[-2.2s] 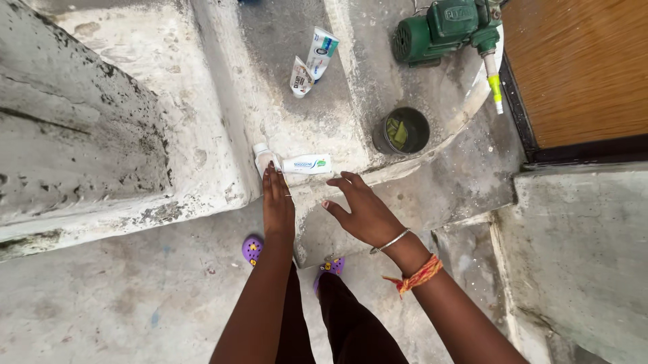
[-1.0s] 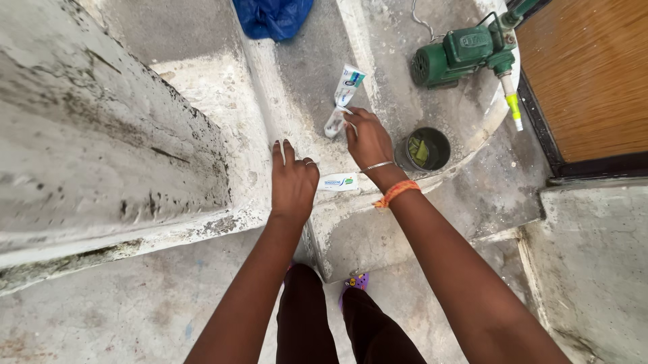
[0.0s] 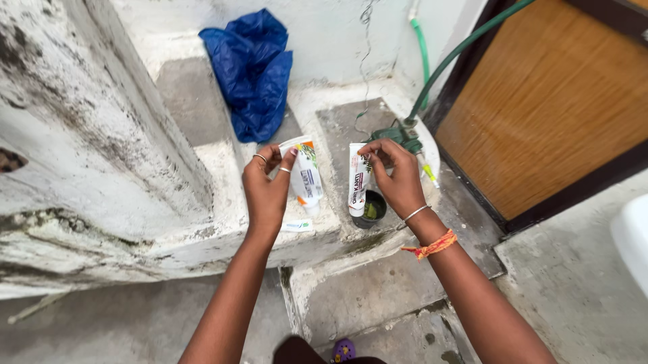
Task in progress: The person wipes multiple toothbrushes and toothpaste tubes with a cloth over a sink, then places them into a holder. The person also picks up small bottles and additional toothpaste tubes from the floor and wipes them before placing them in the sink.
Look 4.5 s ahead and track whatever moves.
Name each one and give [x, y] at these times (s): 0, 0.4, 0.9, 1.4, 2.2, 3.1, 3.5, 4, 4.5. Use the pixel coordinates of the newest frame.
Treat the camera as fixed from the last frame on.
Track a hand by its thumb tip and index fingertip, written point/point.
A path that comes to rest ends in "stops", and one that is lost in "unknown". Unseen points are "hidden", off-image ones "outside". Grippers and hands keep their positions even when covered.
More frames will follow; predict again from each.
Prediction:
white Dant Kanti toothpaste tube with purple lettering: [304, 174] [348, 212] [475, 270] outside outside [622, 269] [613, 272] [641, 261] [641, 261]
white Dant Kanti toothpaste tube with maroon lettering: [357, 179] [414, 215] [560, 329] outside outside outside outside outside outside
left hand: [292, 151]/[290, 150] [352, 172]/[353, 170] [476, 226]/[469, 216] outside outside [632, 256]/outside [630, 264]/[642, 247] outside outside
right hand: [370, 156]/[364, 153] [424, 179]/[420, 173] [567, 276]/[557, 269] outside outside outside outside outside outside

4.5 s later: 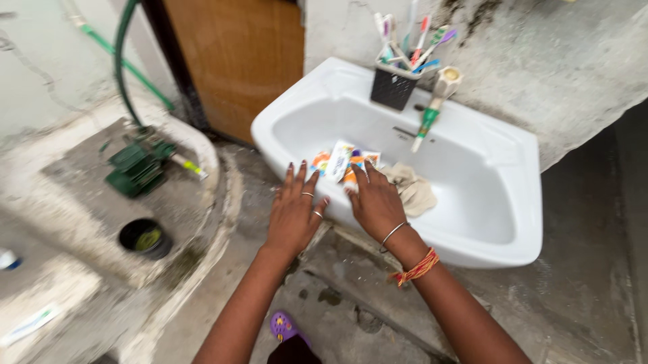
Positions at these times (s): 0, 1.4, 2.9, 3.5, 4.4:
small white toothpaste tube with green logo: [28, 326] hidden [102, 318] [12, 302] outside
white toothpaste tube with blue cap: [7, 260] [7, 260] [7, 260] [6, 267] outside
left hand: [326, 204]/[313, 173] outside [86, 332]/[86, 318] [2, 314]/[3, 304] outside
right hand: [347, 193]/[357, 163] outside/[27, 340] [44, 304]/[48, 282] outside outside

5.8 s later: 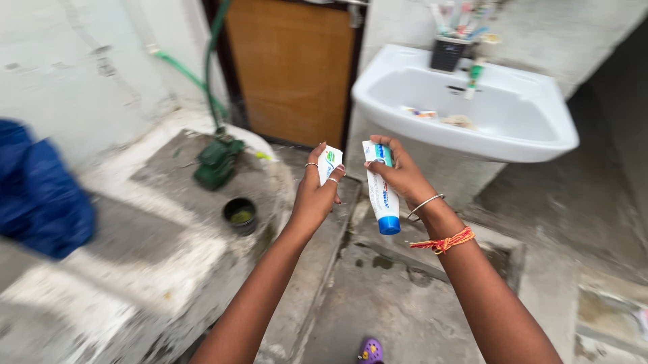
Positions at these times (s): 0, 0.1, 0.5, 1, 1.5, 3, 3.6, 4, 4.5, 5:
small white toothpaste tube with green logo: [329, 165] [359, 158] [439, 118] [430, 92] [401, 113] [390, 115] stops
white toothpaste tube with blue cap: [382, 187] [408, 182] [490, 142] [472, 110] [436, 103] [416, 136] [436, 93] [466, 64] [519, 44] [487, 73]
beige cloth: [459, 121] [459, 121] [459, 121] [459, 121] [459, 121] [452, 153] [461, 84] [478, 89] [539, 61] [525, 65]
left hand: [340, 170]/[323, 145] [370, 163]/[351, 137] [449, 131]/[431, 99] [428, 105]/[417, 81] [395, 121]/[396, 111] [412, 128]/[406, 112] [438, 89]/[439, 92] [475, 68]/[480, 68] [517, 57]/[512, 50] [487, 63]/[489, 74]
right hand: [367, 166]/[372, 142] [399, 160]/[402, 135] [491, 132]/[491, 110] [472, 103]/[463, 94] [432, 95]/[423, 94] [440, 158]/[434, 141] [465, 83]/[468, 71] [476, 95]/[483, 80] [526, 60]/[520, 60] [546, 50]/[541, 46]

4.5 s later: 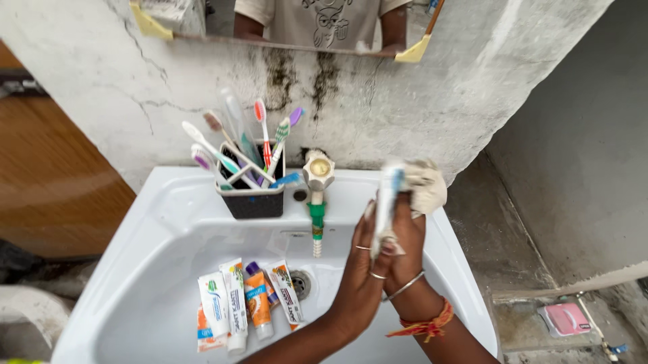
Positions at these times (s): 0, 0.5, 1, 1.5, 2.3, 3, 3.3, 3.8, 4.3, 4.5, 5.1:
white toothpaste tube with blue cap: [387, 207] [349, 228] [358, 230] [366, 217] [366, 222] [363, 233] [365, 234] [366, 234] [369, 204] [370, 200] [359, 200]
beige cloth: [423, 188] [404, 194] [379, 196] [361, 247] [362, 254] [394, 199] [401, 179] [400, 183] [394, 209] [393, 228] [356, 241]
left hand: [390, 241]/[377, 200] [343, 216]/[354, 210] [319, 209]/[367, 205] [322, 204]/[380, 208] [324, 208]/[382, 215] [328, 211]/[386, 218] [332, 209]/[379, 210] [333, 213]/[379, 213] [367, 222]/[371, 192] [375, 235]/[365, 185] [323, 213]/[358, 209]
right hand: [403, 191]/[393, 180] [429, 174]/[418, 162] [370, 217]/[368, 199] [370, 243]/[361, 240] [371, 263]/[358, 246] [386, 222]/[377, 201] [392, 197]/[388, 183] [396, 207]/[390, 191] [382, 213]/[396, 177] [376, 208]/[376, 193] [359, 268]/[360, 235]

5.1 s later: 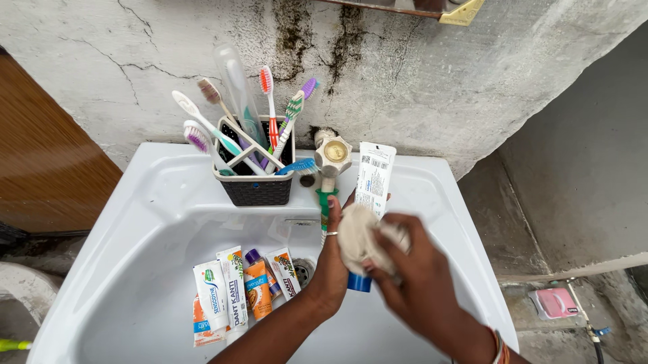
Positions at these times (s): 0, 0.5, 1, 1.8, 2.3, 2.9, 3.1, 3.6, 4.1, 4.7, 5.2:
white toothpaste tube with blue cap: [372, 192] [380, 220] [369, 221] [366, 220] [381, 227] [371, 222] [363, 223] [363, 219] [358, 223] [379, 229] [323, 188]
beige cloth: [367, 239] [376, 240] [400, 178] [426, 169] [408, 212] [402, 215] [400, 227] [400, 222] [411, 181] [408, 220] [362, 279]
left hand: [331, 206]/[368, 201] [355, 206]/[390, 214] [361, 195]/[385, 211] [373, 218]/[378, 205] [390, 233]/[392, 215] [379, 223]/[378, 215] [371, 228]/[367, 207] [379, 219]/[368, 202] [336, 190]/[373, 217] [392, 232]/[393, 216] [333, 203]/[329, 178]
right hand: [370, 271]/[374, 234] [391, 255]/[365, 233] [404, 201]/[396, 169] [422, 169]/[423, 142] [395, 182]/[387, 189] [403, 198]/[393, 180] [391, 217]/[387, 194] [396, 210]/[387, 179] [445, 168]/[403, 160] [397, 185]/[395, 177] [342, 238]/[328, 226]

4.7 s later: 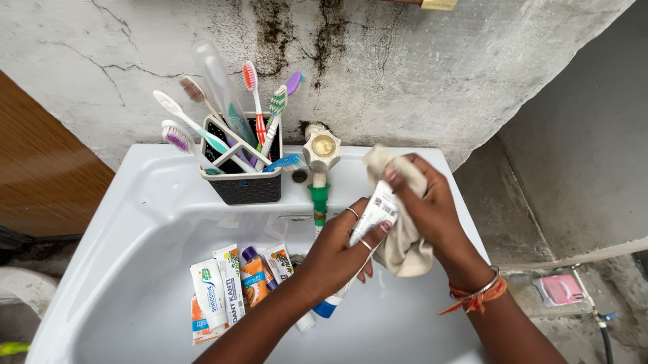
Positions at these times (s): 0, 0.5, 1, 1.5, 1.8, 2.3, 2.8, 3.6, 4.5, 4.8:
white toothpaste tube with blue cap: [373, 220] [311, 180] [330, 181] [360, 196] [350, 166] [342, 157] [324, 141] [353, 175] [308, 160] [300, 150]
beige cloth: [402, 210] [358, 271] [406, 190] [423, 247] [392, 236] [401, 210] [373, 206] [399, 243] [405, 191] [372, 194]
left hand: [384, 223]/[387, 207] [321, 195]/[318, 170] [357, 199]/[345, 186] [383, 229]/[381, 213] [367, 219]/[367, 200] [386, 229]/[379, 203] [356, 212]/[356, 197] [373, 218]/[361, 210] [359, 204]/[350, 168] [327, 192]/[344, 174]
right hand: [390, 175]/[388, 167] [335, 231]/[322, 219] [382, 200]/[375, 179] [392, 229]/[372, 191] [373, 205]/[371, 174] [413, 182]/[386, 181] [369, 212]/[363, 192] [384, 228]/[366, 186] [368, 217]/[374, 186] [352, 222]/[352, 200]

